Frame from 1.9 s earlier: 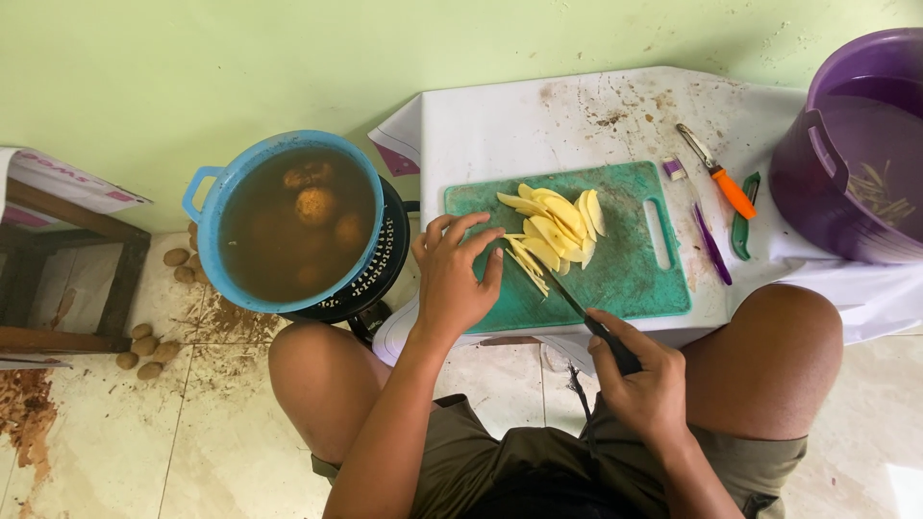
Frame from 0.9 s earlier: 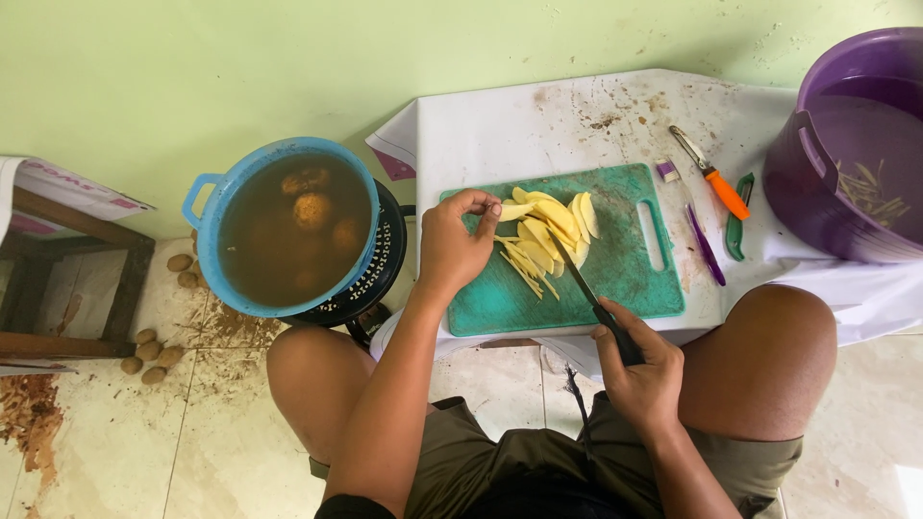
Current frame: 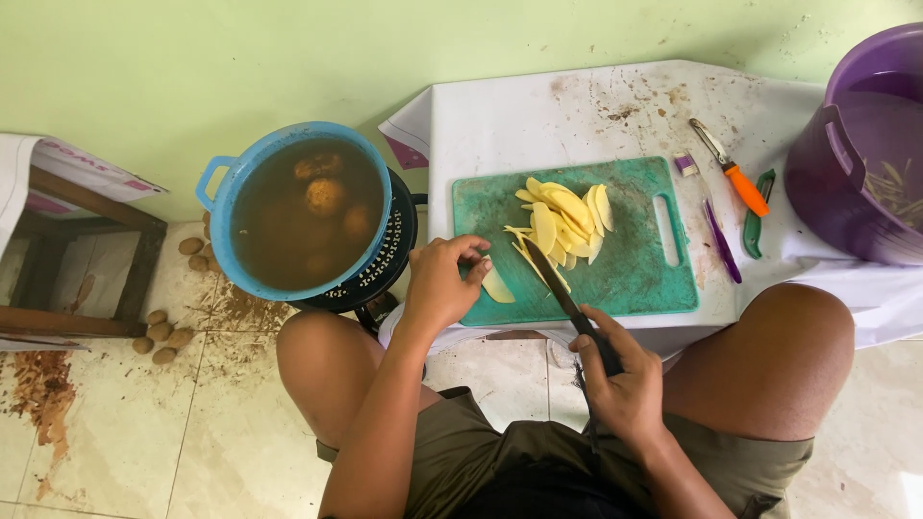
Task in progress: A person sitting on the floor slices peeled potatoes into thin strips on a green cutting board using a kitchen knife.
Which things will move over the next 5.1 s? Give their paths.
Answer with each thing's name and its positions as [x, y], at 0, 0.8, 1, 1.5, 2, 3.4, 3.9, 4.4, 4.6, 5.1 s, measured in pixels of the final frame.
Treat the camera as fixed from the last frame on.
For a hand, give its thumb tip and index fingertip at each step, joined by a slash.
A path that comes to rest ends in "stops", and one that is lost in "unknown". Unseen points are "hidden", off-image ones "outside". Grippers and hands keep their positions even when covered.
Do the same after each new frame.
black-handled kitchen knife: [575, 314] [515, 314] [514, 313] [509, 306] [516, 305] [508, 316] [506, 305] [516, 296] [506, 304] [502, 301]
left hand: [486, 265]/[488, 250] [476, 277]/[485, 274] [474, 277]/[483, 278] [473, 275]/[483, 278] [471, 278]/[481, 281] stops
right hand: [582, 343]/[586, 306] [531, 359]/[521, 315] [527, 358]/[519, 312] [525, 353]/[516, 307] [530, 352]/[521, 305] [524, 365]/[515, 316] [519, 354]/[511, 305] [527, 348]/[521, 300] [519, 354]/[511, 305] [513, 350]/[509, 303]

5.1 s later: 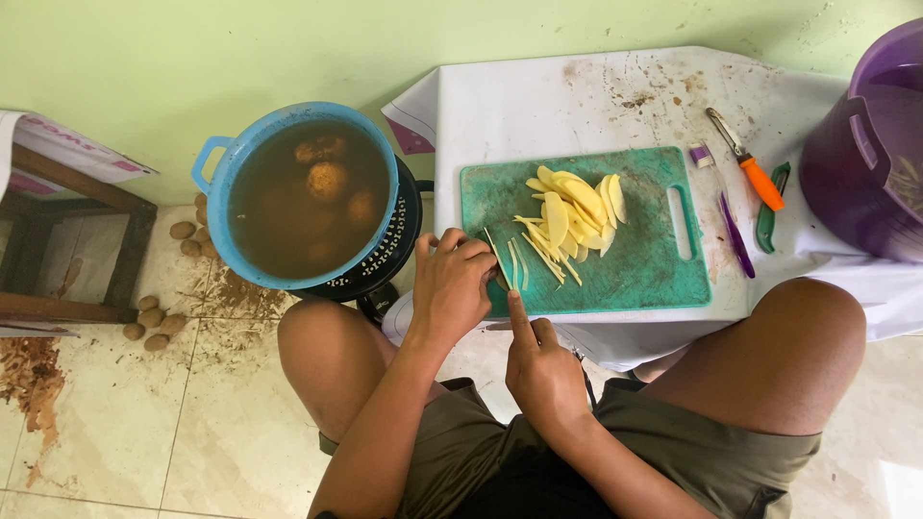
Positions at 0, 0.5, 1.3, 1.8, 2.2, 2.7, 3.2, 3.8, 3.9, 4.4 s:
black-handled kitchen knife: [512, 293] [529, 328] [530, 288] [509, 298] [507, 292] [530, 320] [535, 317] [548, 316] [548, 316] [535, 323]
left hand: [478, 273]/[488, 278] [480, 271]/[490, 275] [479, 272]/[488, 279] [478, 272]/[486, 275] [476, 273]/[484, 271] [480, 269]/[487, 271] [473, 249]/[476, 240] [515, 284]/[503, 276] [518, 286]/[504, 272] [511, 273]/[504, 250]
right hand: [523, 342]/[519, 295] [548, 387]/[542, 335] [539, 337]/[534, 288] [523, 349]/[515, 300] [518, 342]/[513, 294] [550, 376]/[540, 325] [556, 361]/[541, 320] [563, 351]/[546, 318] [562, 352]/[546, 318] [551, 358]/[550, 317]

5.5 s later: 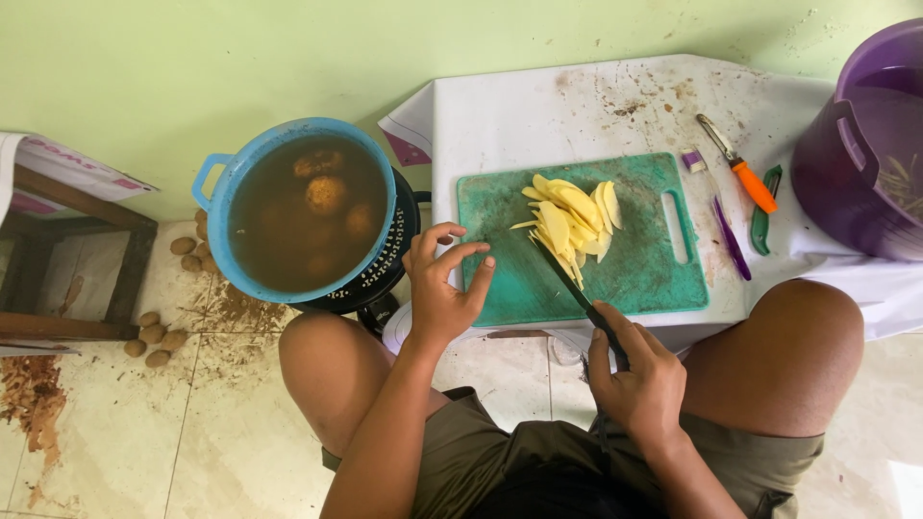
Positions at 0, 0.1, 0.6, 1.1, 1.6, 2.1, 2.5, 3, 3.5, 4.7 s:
black-handled kitchen knife: [590, 308] [598, 304] [616, 304] [635, 299] [625, 303] [611, 307] [616, 305] [614, 314] [644, 307] [539, 329]
pale yellow potato slice: [552, 225] [552, 225] [552, 225] [556, 224] [528, 228] [502, 267] [505, 263] [508, 270] [512, 277] [504, 292]
left hand: [493, 262]/[490, 253] [492, 260]/[492, 251] [527, 237]/[536, 221] [555, 231]/[553, 199] [524, 230]/[527, 217] [496, 266]/[493, 252] [515, 277]/[542, 244] [527, 286]/[559, 248] [487, 281]/[518, 254] [509, 303]/[502, 295]
right hand: [604, 337]/[604, 303] [612, 334]/[614, 301] [631, 331]/[629, 302] [650, 327]/[645, 297] [642, 331]/[634, 298] [627, 334]/[620, 304] [626, 339]/[624, 307] [631, 346]/[624, 315] [655, 340]/[657, 309] [551, 376]/[550, 326]

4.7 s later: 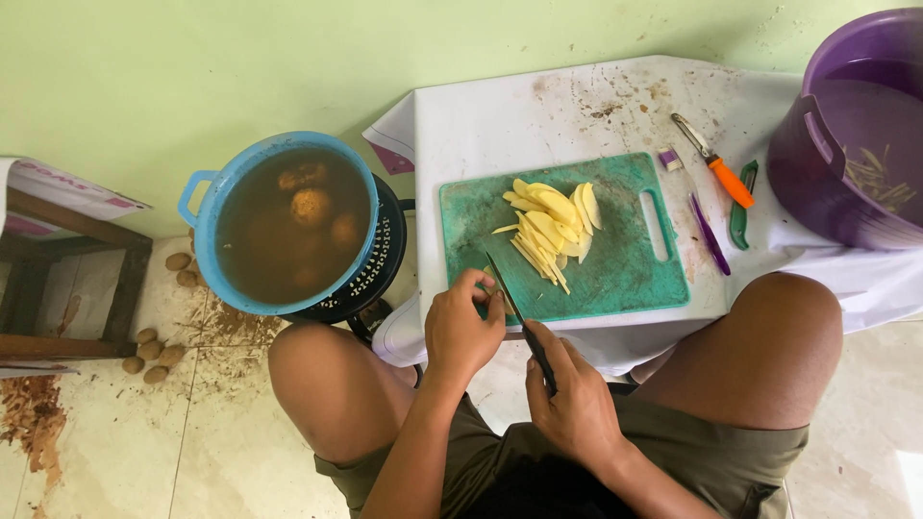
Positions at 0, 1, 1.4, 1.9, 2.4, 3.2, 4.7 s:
left hand: [495, 300]/[488, 293] [480, 297]/[486, 297] [481, 294]/[489, 289] [479, 295]/[489, 287] [480, 295]/[488, 292] [482, 294]/[489, 290] [475, 290]/[483, 295]
right hand: [536, 369]/[534, 321] [540, 359]/[532, 317] [542, 359]/[531, 315] [537, 358]/[530, 316] [537, 350]/[529, 309] [545, 359]/[536, 317] [538, 359]/[528, 317]

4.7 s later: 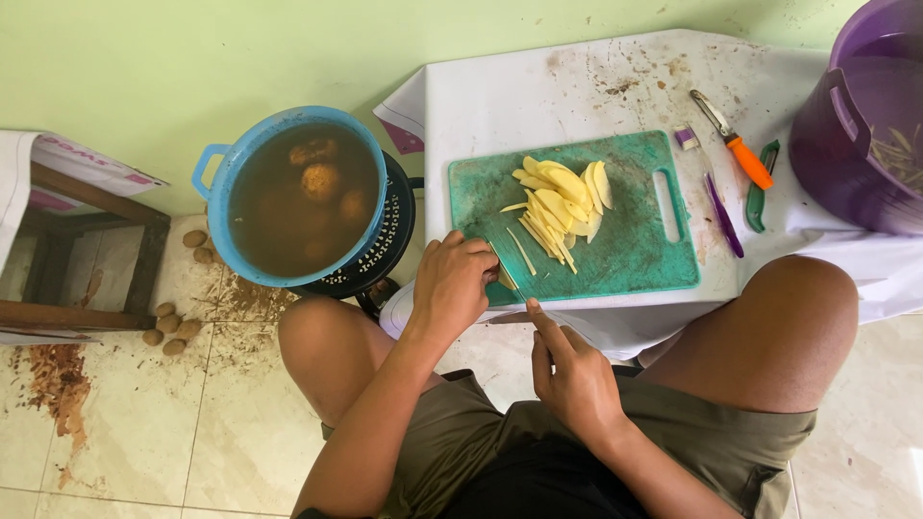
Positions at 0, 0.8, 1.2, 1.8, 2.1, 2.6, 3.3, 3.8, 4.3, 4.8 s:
black-handled kitchen knife: [529, 304] [523, 302] [517, 288] [545, 297] [523, 305] [517, 296] [531, 288] [517, 303] stops

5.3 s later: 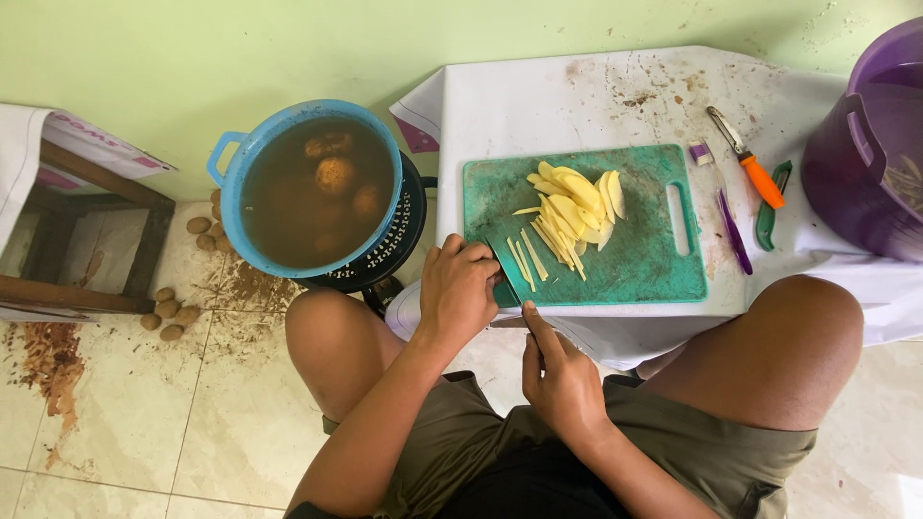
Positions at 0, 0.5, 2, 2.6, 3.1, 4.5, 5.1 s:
black-handled kitchen knife: [524, 306] [546, 307] [588, 287] [581, 299] [578, 299] [576, 301] [550, 307]
pale yellow potato slice: hidden hidden hidden hidden hidden [527, 201] [504, 270]
left hand: [481, 279]/[493, 277] [487, 279]/[495, 280] [493, 253]/[490, 247] [549, 197]/[572, 183] [551, 193]/[563, 197] [534, 200]/[534, 197] [501, 280]/[496, 273]
right hand: [536, 344]/[531, 303] [557, 346]/[553, 306] [607, 316]/[599, 284] [582, 329]/[585, 297] [582, 330]/[582, 298] [580, 332]/[582, 300] [559, 339]/[558, 305]

